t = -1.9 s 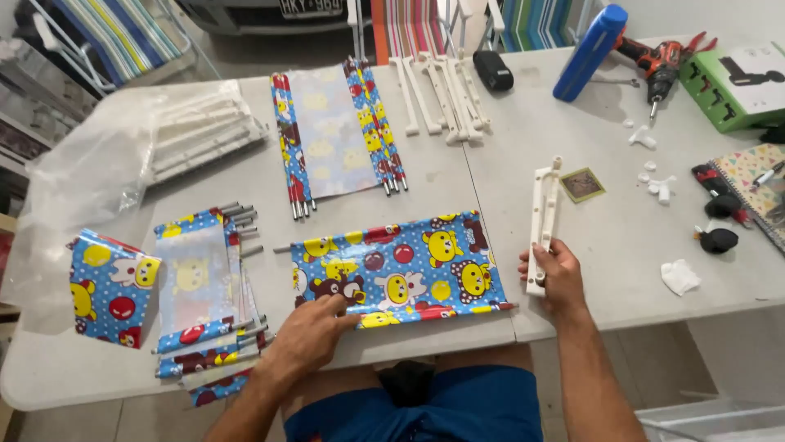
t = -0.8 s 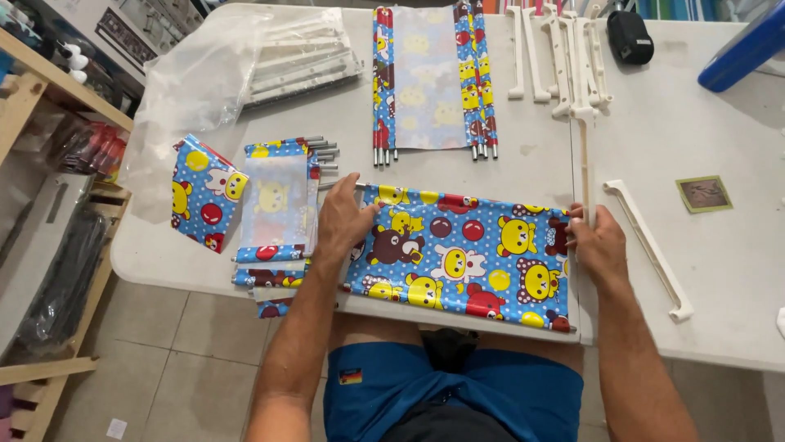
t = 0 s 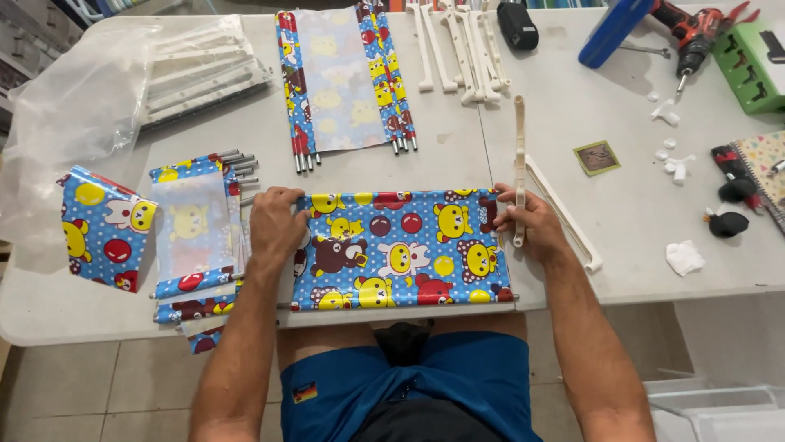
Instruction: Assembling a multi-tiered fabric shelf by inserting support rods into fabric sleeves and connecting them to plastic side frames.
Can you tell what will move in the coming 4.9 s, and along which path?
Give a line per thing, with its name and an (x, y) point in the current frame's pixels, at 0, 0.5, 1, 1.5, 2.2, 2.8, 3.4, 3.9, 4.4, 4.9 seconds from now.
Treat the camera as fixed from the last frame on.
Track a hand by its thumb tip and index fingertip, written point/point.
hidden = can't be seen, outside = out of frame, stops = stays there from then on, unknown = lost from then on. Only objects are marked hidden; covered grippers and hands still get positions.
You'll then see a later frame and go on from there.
blue cartoon fabric panel with rods: (400, 249) (396, 252) (397, 251) (396, 252) (395, 244) (400, 241) (413, 221) (413, 221) (404, 222) (393, 225)
white plastic side frame: (520, 172) (598, 169) (550, 241) (538, 250) (527, 248) (527, 248) (526, 213) stops
left hand: (305, 212)/(301, 193) (296, 208)/(299, 197) (413, 197)/(420, 191) (488, 201)/(486, 198) (495, 183)/(493, 196) (503, 182)/(501, 195) (304, 252)/(305, 237) (319, 293)/(293, 265) (366, 278)/(357, 259) (525, 271)/(519, 266)
right hand: (507, 209)/(500, 201) (551, 195)/(547, 194) (552, 206)/(555, 201) (534, 205)/(530, 182) (525, 205)/(523, 180) (525, 204)/(526, 178) (519, 207)/(537, 180) (433, 274)/(428, 269) (452, 254)/(456, 241) (525, 278)/(536, 246)

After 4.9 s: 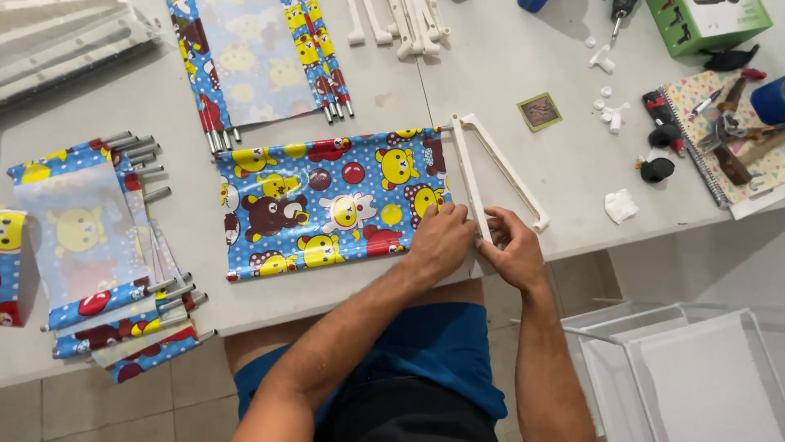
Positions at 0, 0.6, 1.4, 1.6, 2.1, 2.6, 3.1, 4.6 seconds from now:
blue cartoon fabric panel with rods: (336, 203) (327, 194) (334, 198) (338, 205) (289, 135) (418, 117) (416, 103) (339, 222)
white plastic side frame: (471, 182) (465, 171) (469, 175) (471, 184) (431, 227) (378, 209) (377, 210) (200, 248)
white plastic side frame: (507, 169) (507, 169) (507, 169) (507, 169) (507, 169) (507, 169) (507, 169) (530, 144)
left hand: (477, 237)/(471, 232) (467, 229)/(465, 228) (477, 229)/(472, 228) (471, 280)/(465, 253) (381, 260)/(365, 272) (319, 199)/(314, 197) (317, 196)/(318, 193) (388, 166)/(392, 155)
right hand: (478, 244)/(487, 210) (482, 228)/(479, 202) (486, 220)/(482, 200) (486, 229)/(484, 206) (477, 239)/(490, 203) (446, 168)/(455, 171) (441, 165)/(450, 168) (539, 156)/(531, 149)

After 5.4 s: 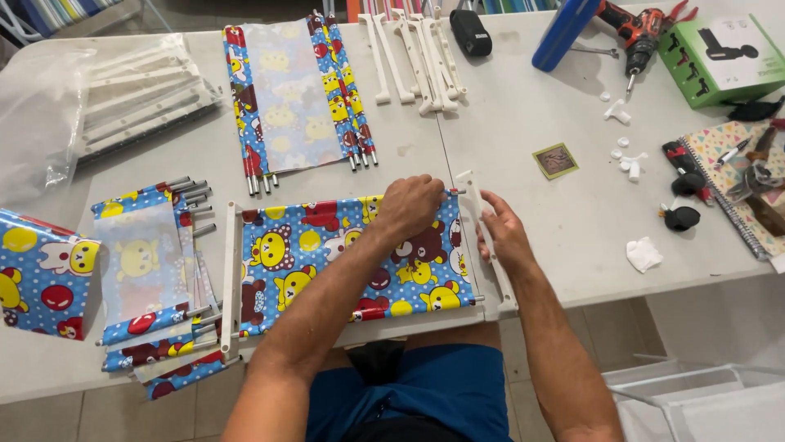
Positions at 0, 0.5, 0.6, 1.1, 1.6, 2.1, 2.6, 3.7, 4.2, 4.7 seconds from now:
blue cartoon fabric panel with rods: (356, 260) (356, 261) (355, 261) (355, 258) (346, 249) (355, 246) (350, 244) (346, 239) (347, 240) (377, 243)
white plastic side frame: (229, 279) (229, 279) (229, 279) (229, 279) (223, 247) (233, 253) (226, 245) (226, 245) (226, 245) (251, 234)
white plastic side frame: (487, 243) (483, 252) (484, 253) (489, 259) (488, 256) (482, 244) (473, 233) (469, 231) (467, 232) (485, 240)
left hand: (441, 194)/(438, 199) (448, 189)/(446, 198) (447, 189)/(446, 198) (451, 195)/(451, 205) (450, 197)/(450, 207) (447, 189)/(444, 193) (465, 292)/(465, 291) (480, 285)/(476, 284) (479, 287)/(474, 285) (286, 272)/(258, 255)
right hand: (488, 214)/(482, 194) (476, 222)/(470, 194) (480, 221)/(475, 191) (480, 223)/(481, 192) (472, 227)/(485, 192) (463, 238)/(488, 185) (480, 282)/(493, 259) (485, 263)/(493, 256) (479, 263)/(488, 259) (486, 276)/(479, 244)

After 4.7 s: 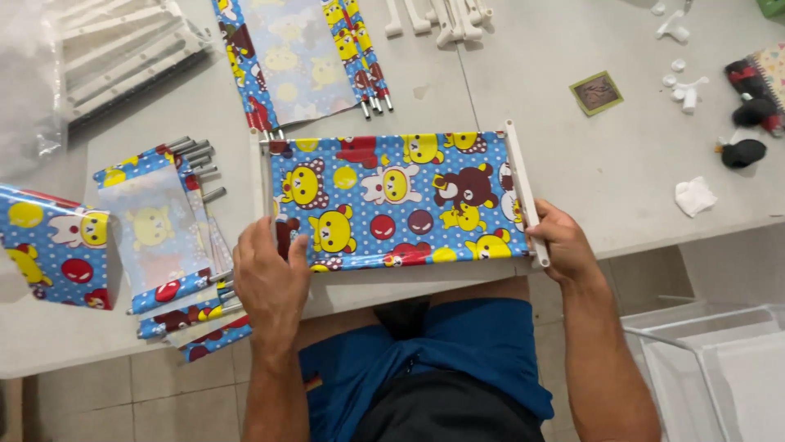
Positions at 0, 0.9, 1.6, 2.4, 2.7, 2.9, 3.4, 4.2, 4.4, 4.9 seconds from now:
blue cartoon fabric panel with rods: (397, 200) (400, 192) (434, 123) (409, 76) (397, 73) (395, 76) (385, 80) (388, 77) (390, 79) (441, 96)
white plastic side frame: (260, 196) (234, 190) (297, 228) (390, 179) (386, 173) (384, 170) (380, 169) (380, 169) (382, 175) (305, 242)
white plastic side frame: (526, 193) (575, 153) (642, 4) outside outside hidden hidden hidden hidden outside
left hand: (302, 236)/(270, 220) (255, 247)/(244, 224) (372, 245)/(343, 243) (338, 174)/(331, 178) (335, 174)/(330, 180) (332, 171)/(330, 175) (332, 171)/(331, 171) (333, 169)/(333, 174) (335, 172)/(332, 175) (256, 170)/(256, 178)
right hand: (520, 230)/(510, 195) (574, 189)/(559, 177) (497, 237)/(491, 185) (453, 153)/(459, 153) (444, 156)/(452, 152) (437, 155)/(441, 153) (438, 152)/(441, 156) (437, 152)/(445, 159) (440, 154)/(444, 160) (557, 141)/(555, 135)

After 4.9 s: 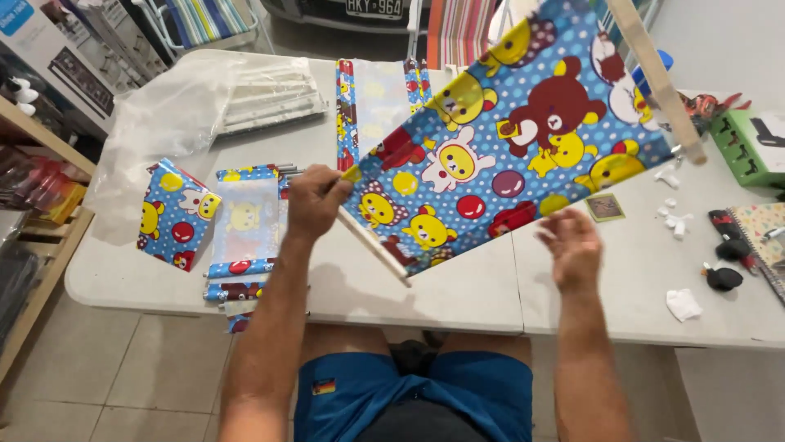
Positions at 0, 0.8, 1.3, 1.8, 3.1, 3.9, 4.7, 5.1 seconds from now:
blue cartoon fabric panel with rods: (497, 153) (456, 284) (457, 266) (468, 251) (639, 215) (627, 210) stops
white plastic side frame: (368, 242) (309, 262) (312, 257) (329, 197) (629, 126) (587, 124) stops
white plastic side frame: (656, 76) (602, 285) (593, 279) (600, 279) (664, 299) (649, 298) stops
blue cartoon fabric panel with rods: (380, 101) (380, 101) (380, 101) (380, 101) (380, 101) (380, 101) (409, 50) (456, 206)
left hand: (351, 182)/(347, 189) (292, 211)/(316, 218) (301, 194)/(309, 216) (330, 235)/(342, 229) (412, 279)/(414, 269) (419, 247)/(413, 210) (380, 133)/(376, 127) (384, 255)/(396, 256)
right hand: (569, 218)/(568, 214) (649, 255)/(612, 240) (651, 248)/(642, 260) (658, 229)/(641, 237) (651, 293)/(645, 286) (424, 292)/(430, 268) (425, 287)/(432, 271) (581, 266)/(552, 249)

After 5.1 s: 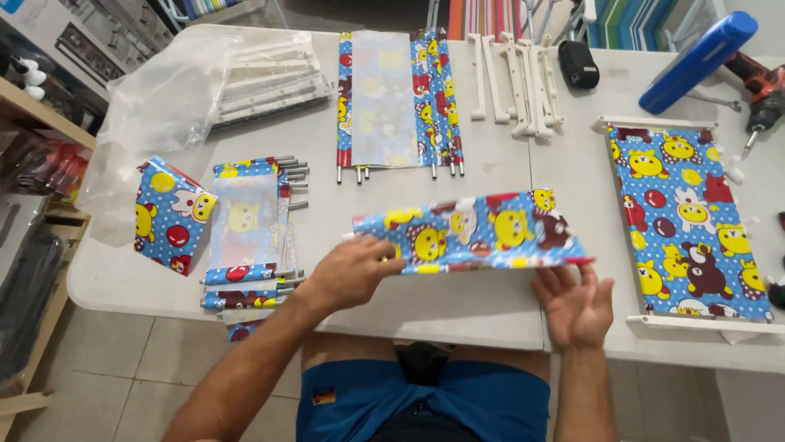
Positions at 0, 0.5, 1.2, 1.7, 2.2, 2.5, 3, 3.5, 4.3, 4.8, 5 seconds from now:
blue cartoon fabric panel with rods: (466, 233) (458, 274) (458, 271) (458, 294) (448, 260) (449, 261) (449, 246) (454, 244) (459, 242) (445, 246) (447, 245)
left hand: (389, 269)/(402, 269) (359, 264)/(337, 240) (353, 264)/(354, 263) (379, 265)/(366, 239) (371, 233)/(343, 198) (373, 230)/(349, 191) (343, 261)/(316, 226) (365, 298)/(330, 257) (378, 311)/(359, 263) (409, 309)/(403, 288) (407, 305)/(403, 286)
right hand: (614, 281)/(581, 258) (562, 299)/(582, 282) (539, 292)/(559, 240) (531, 311)/(541, 258) (534, 250)/(566, 221) (531, 248)/(561, 220) (557, 273)/(580, 250) (525, 318)/(535, 292) (498, 314)/(502, 291) (500, 242)/(509, 229) (516, 140)/(520, 130)

